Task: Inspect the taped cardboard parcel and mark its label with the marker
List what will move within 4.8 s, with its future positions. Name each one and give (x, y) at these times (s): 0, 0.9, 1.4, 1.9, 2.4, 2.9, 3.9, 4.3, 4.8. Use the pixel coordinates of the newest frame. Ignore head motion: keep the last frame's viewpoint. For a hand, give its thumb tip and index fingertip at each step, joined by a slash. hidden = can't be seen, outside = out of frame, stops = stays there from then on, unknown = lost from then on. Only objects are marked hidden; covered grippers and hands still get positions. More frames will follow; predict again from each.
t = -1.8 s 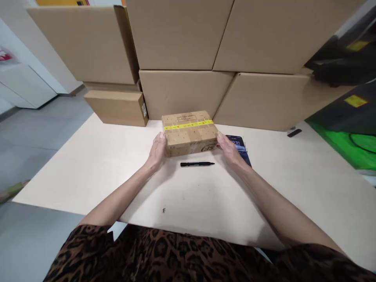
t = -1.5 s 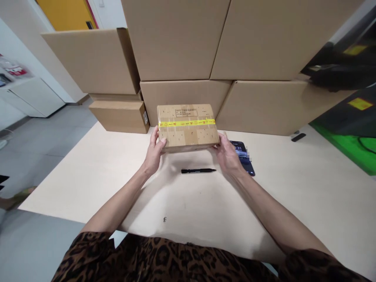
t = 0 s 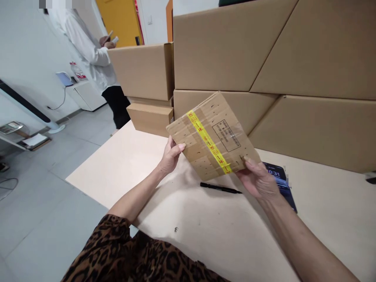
small cardboard parcel with yellow tape: (213, 137) (200, 136) (208, 140) (215, 159) (212, 167) (200, 139) (204, 136) (217, 140) (236, 157)
left hand: (184, 145)/(182, 132) (154, 135)/(181, 126) (155, 134)/(180, 128) (174, 135)/(195, 134) (192, 150)/(201, 147) (184, 141)/(179, 129) (174, 134)/(186, 127) (176, 143)/(189, 131) (178, 151)/(189, 136)
right hand: (242, 159)/(241, 143) (215, 182)/(235, 141) (217, 178)/(235, 142) (222, 169)/(259, 134) (233, 158)/(261, 133) (226, 170)/(225, 145) (214, 178)/(239, 139) unknown

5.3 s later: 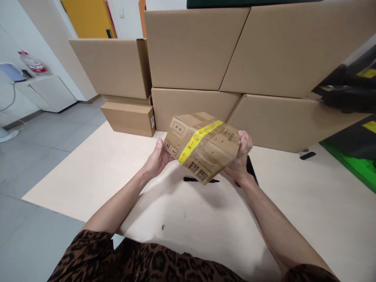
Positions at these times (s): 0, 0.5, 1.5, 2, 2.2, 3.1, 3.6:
small cardboard parcel with yellow tape: (201, 146) (197, 142) (196, 146) (195, 148) (196, 147) (194, 144) (190, 140)
left hand: (159, 135)/(178, 137) (167, 138)/(168, 137) (166, 141)/(169, 131) (171, 148)/(170, 132) (171, 149)/(170, 133) (151, 130)/(167, 133) (156, 133)/(161, 132)
right hand: (214, 154)/(228, 133) (208, 158)/(210, 149) (222, 149)/(218, 134) (216, 159)/(216, 135) (215, 162)/(215, 136) unknown

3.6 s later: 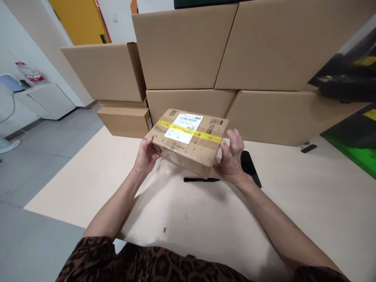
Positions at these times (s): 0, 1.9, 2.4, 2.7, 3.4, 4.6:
small cardboard parcel with yellow tape: (187, 140) (189, 150) (201, 145) (201, 144) (198, 153) (191, 148)
left hand: (152, 136)/(158, 134) (156, 141)/(160, 128) (171, 178)/(164, 133) unknown
right hand: (205, 157)/(212, 141) (203, 166)/(220, 129) (227, 138)/(220, 139) (226, 143)/(225, 135) (220, 151)/(222, 133) unknown

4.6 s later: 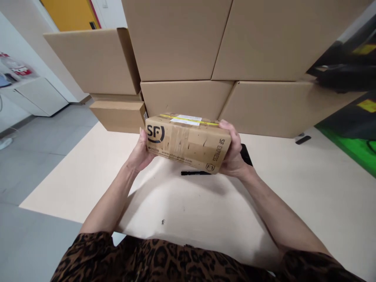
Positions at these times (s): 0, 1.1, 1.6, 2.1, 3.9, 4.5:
small cardboard parcel with yellow tape: (187, 142) (197, 128) (187, 127) (196, 141) (193, 144) (182, 134)
left hand: (140, 128)/(163, 127) (163, 146)/(165, 127) (173, 160)/(148, 120) (184, 162)/(196, 165) (149, 133)/(173, 133) (154, 134)/(159, 132)

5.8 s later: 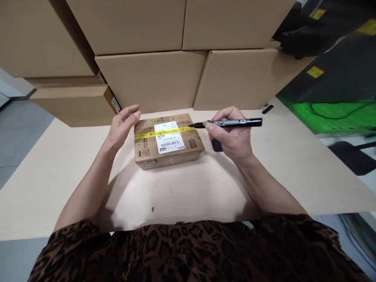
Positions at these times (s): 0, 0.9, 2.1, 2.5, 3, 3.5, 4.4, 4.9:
black marker pen: (226, 124) (224, 123) (194, 147) stops
smartphone with red case: (217, 144) (217, 144) (217, 135) (215, 135) (212, 134) (218, 118) (196, 115) (195, 114)
left hand: (143, 116)/(143, 110) (169, 160)/(170, 150) (165, 141)/(165, 136) (169, 130)/(169, 126) (168, 123)/(169, 121) (183, 127)/(182, 119) (199, 130)/(195, 117) (197, 131)/(194, 115)
right hand: (205, 124)/(214, 125) (205, 120)/(205, 126) (208, 138)/(229, 122) (208, 137)/(225, 126) (205, 136)/(217, 126) (223, 113)/(218, 114) (201, 117)/(206, 111) (198, 120)/(204, 109)

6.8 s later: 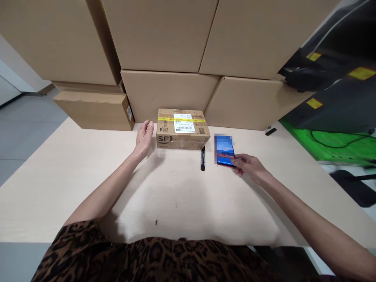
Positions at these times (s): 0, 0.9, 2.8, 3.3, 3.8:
small cardboard parcel with yellow tape: (183, 128) (173, 123) (171, 149) (179, 129) (180, 126)
left hand: (152, 122)/(152, 122) (149, 137)/(141, 121) (105, 142)/(137, 123) (116, 135)/(142, 130) (129, 138)/(152, 138)
right hand: (230, 162)/(232, 160) (196, 132)/(198, 117) (198, 129)/(176, 140) (209, 128)/(195, 121) (215, 129)/(203, 113)

